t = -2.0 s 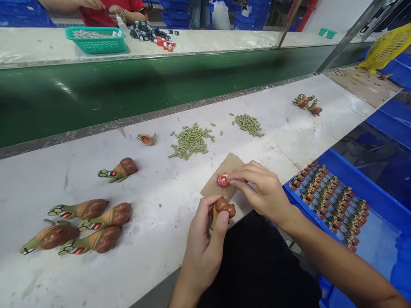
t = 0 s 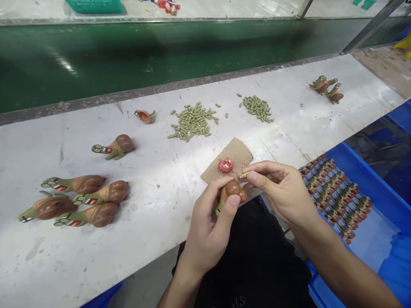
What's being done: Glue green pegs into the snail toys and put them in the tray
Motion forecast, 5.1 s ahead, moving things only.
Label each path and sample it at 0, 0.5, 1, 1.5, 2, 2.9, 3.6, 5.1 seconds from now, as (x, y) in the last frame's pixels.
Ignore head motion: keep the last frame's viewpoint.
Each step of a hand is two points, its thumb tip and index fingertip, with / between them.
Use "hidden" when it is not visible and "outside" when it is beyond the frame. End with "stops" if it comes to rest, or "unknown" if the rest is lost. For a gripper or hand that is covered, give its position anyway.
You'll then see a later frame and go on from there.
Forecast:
brown and green snail toy: (231, 193) (236, 195) (231, 195) (230, 195) (230, 196) (232, 195) (233, 199) (214, 188)
small green peg: (243, 175) (245, 179) (246, 167) (234, 167) (233, 167) (241, 180) (240, 185) (210, 174)
left hand: (235, 191)/(240, 185) (242, 194)/(247, 188) (235, 192)/(239, 188) (236, 193)/(240, 188) (237, 194)/(241, 189) (238, 194)/(242, 188) (241, 198)/(246, 190) (229, 188)/(217, 184)
right hand: (243, 175)/(242, 172) (243, 179)/(246, 177) (245, 168)/(243, 167) (239, 169)/(230, 168) (240, 169)/(230, 169) (239, 181)/(242, 177) (242, 185)/(235, 184) (231, 166)/(235, 162)

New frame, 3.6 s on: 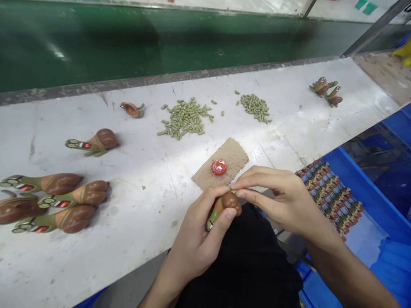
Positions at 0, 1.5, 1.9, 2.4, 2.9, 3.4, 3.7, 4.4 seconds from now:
brown and green snail toy: (225, 206) (204, 193) (207, 194) (207, 193) (206, 193) (209, 191) (214, 193) (220, 199)
small green peg: (233, 191) (201, 177) (204, 177) (205, 176) (203, 176) (205, 176) (213, 178) (222, 184)
small green peg: hidden (229, 166) (225, 167) (226, 167) (225, 169) (233, 172) (234, 181) (233, 188)
left hand: (234, 205)/(239, 196) (220, 194)/(207, 189) (223, 195)/(210, 189) (222, 193)/(213, 188) (216, 195)/(215, 192) (222, 194)/(221, 190) (229, 196)/(225, 187) (236, 203)/(230, 192)
right hand: (235, 191)/(228, 190) (225, 169)/(229, 165) (231, 169)/(220, 171) (228, 168)/(226, 168) (229, 169)/(224, 168) (232, 172)/(233, 170) (233, 179)/(235, 177) (236, 186)/(233, 190)

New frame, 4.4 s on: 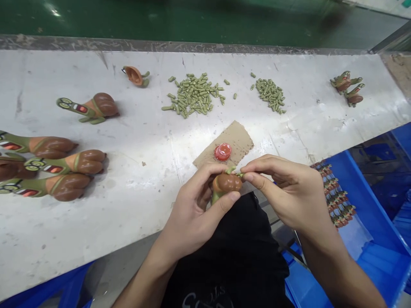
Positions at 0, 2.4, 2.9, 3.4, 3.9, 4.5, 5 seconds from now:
brown and green snail toy: (225, 184) (329, 255) hidden hidden hidden hidden hidden
brown and green snail toy: (72, 163) (72, 163) (72, 163) (94, 168) (169, 203) (171, 197) (175, 207)
right hand: (244, 174)/(241, 176) (325, 248)/(327, 254) unknown

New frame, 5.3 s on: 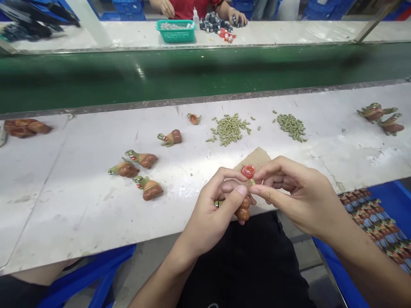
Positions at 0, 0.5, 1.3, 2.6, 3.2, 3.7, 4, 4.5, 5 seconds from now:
brown and green snail toy: (240, 208) (251, 206) (241, 196) (249, 192) (251, 192) (254, 194) (253, 189) (253, 194) (248, 189)
small green peg: (252, 181) (256, 189) (252, 167) (262, 182) (259, 183) (258, 187) (252, 182) (256, 186) (245, 178)
left hand: (247, 184)/(246, 185) (255, 187)/(254, 199) (248, 195)/(249, 191) (256, 191)/(252, 186) (259, 192)/(254, 188) (259, 195)/(254, 191) (250, 188)/(247, 186) (253, 192)/(249, 191) (242, 185)/(242, 186)
right hand: (248, 189)/(250, 186) (251, 195)/(254, 188) (256, 168)/(251, 173) (261, 182)/(263, 182) (255, 184)/(259, 184) (255, 189)/(254, 190) (294, 142)/(289, 134) (294, 136)/(287, 136) (286, 136)/(279, 138)

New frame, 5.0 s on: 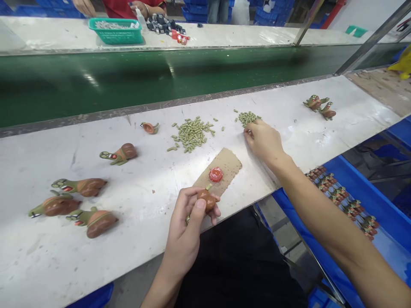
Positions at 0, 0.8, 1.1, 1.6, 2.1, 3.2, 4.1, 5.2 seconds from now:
brown and green snail toy: (204, 202) (208, 198) (204, 201) (210, 205) (210, 204) (208, 203) (211, 207) (239, 208)
small green peg: (209, 187) (211, 180) (207, 182) (212, 188) (212, 187) (211, 186) (217, 192) hidden
small green peg: hidden hidden (226, 197) (221, 174) (222, 173) (222, 195) (224, 201) (248, 200)
left hand: (204, 195)/(208, 195) (229, 195)/(215, 192) (225, 195)/(207, 192) (219, 201)/(211, 195) (219, 202)/(212, 196) (225, 204)/(219, 201) (226, 212)/(221, 207) (241, 197)/(259, 219)
right hand: (250, 134)/(244, 136) (230, 202)/(229, 201) (221, 203)/(224, 197) (226, 175)/(216, 178) (223, 174)/(220, 174) (218, 197)/(223, 196) (225, 200)/(223, 208) (251, 201)/(242, 197)

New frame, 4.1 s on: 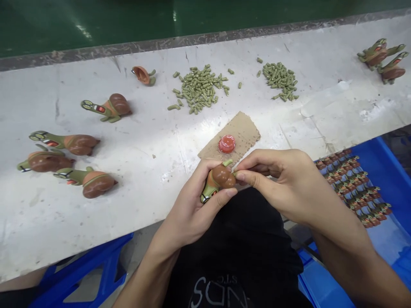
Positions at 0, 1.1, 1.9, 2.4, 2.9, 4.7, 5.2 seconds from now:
brown and green snail toy: (219, 180) (259, 185) (288, 183) (294, 182) (305, 185) (359, 252) hidden
small green peg: (227, 163) hidden hidden hidden (308, 172) hidden hidden
small green peg: (235, 174) (273, 175) (301, 178) (309, 178) (322, 173) hidden hidden
left hand: (237, 186)/(231, 181) (266, 170)/(282, 199) (299, 168)/(279, 204) (307, 170)/(281, 199) (299, 161)/(321, 206) unknown
right hand: (237, 173)/(234, 182) (275, 177)/(268, 171) (302, 183)/(295, 173) (309, 183)/(303, 177) (320, 187)/(320, 166) (350, 244)/(354, 247) unknown

